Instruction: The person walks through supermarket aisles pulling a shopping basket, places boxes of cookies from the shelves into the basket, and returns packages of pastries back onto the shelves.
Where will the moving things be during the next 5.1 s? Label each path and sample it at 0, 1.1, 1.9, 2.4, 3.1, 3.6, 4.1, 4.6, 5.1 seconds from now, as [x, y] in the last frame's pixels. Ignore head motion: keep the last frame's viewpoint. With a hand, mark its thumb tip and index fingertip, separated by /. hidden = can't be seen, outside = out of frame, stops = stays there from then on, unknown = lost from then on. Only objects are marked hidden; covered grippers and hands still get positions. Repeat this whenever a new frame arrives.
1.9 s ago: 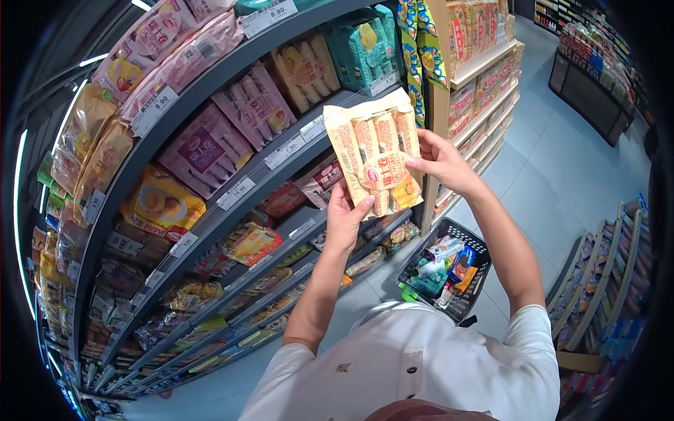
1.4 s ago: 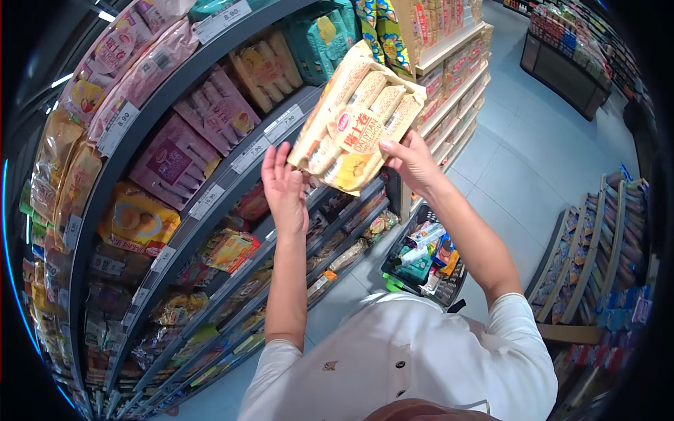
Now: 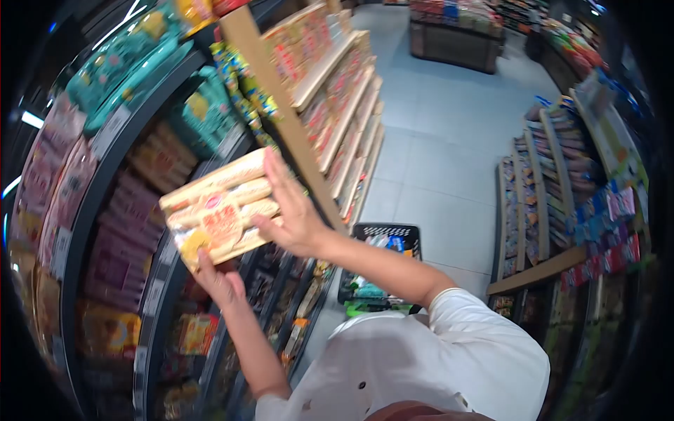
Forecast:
yellow Swiss roll pastry package: [223, 210] [248, 222] [263, 220] [263, 220] [255, 223] [238, 219] [238, 216] [239, 215] [242, 220]
left hand: [197, 248]/[191, 233] [214, 234]/[237, 212] [225, 228]/[254, 212] [227, 230]/[251, 212] [224, 233]/[245, 214] [221, 239]/[227, 218] [220, 244]/[221, 225] [224, 243]/[220, 226] [220, 248]/[226, 227]
right hand: [254, 218]/[269, 158] [299, 201]/[282, 190] [312, 193]/[300, 183] [313, 195]/[305, 177] [306, 192]/[306, 184] [290, 185]/[299, 191] [293, 182]/[299, 188] [295, 185]/[297, 190] [297, 189]/[295, 192]

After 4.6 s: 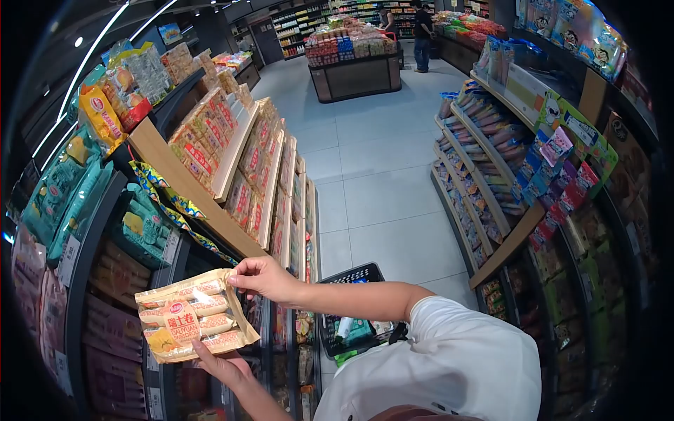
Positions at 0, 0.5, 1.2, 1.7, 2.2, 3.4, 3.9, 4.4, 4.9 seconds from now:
yellow Swiss roll pastry package: [195, 316] [199, 319] [196, 323] [199, 324] [195, 328] [206, 328] [209, 326] [210, 324] [216, 321]
right hand: [229, 278]/[233, 281] [232, 281]/[232, 284] [232, 281]/[230, 282] [235, 282]/[236, 288] [235, 287]/[233, 284] [236, 295]/[230, 284] [243, 299]/[240, 297] [247, 297]/[234, 285] [255, 297]/[234, 280]

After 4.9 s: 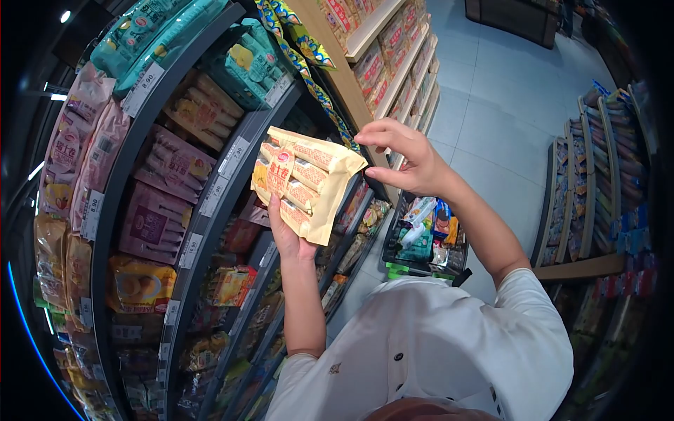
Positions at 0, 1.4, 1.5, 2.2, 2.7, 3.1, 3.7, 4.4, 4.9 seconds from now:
yellow Swiss roll pastry package: [305, 182] [306, 183] [305, 183] [277, 177] [183, 144] [202, 122] [205, 118] stops
left hand: [271, 194]/[286, 174] [277, 194]/[292, 176] [277, 194]/[291, 176] [271, 198]/[263, 180] [211, 181]/[188, 161] [207, 152]/[191, 134] [212, 136]/[214, 137] [212, 135]/[207, 146] [213, 139]/[196, 136]
right hand: [373, 171]/[359, 141] [364, 167]/[363, 162] [363, 165]/[363, 161] [357, 169]/[349, 157] [354, 200]/[351, 193] [359, 219]/[356, 213] [240, 128]/[236, 102] [230, 117]/[233, 104] [236, 118]/[236, 105]

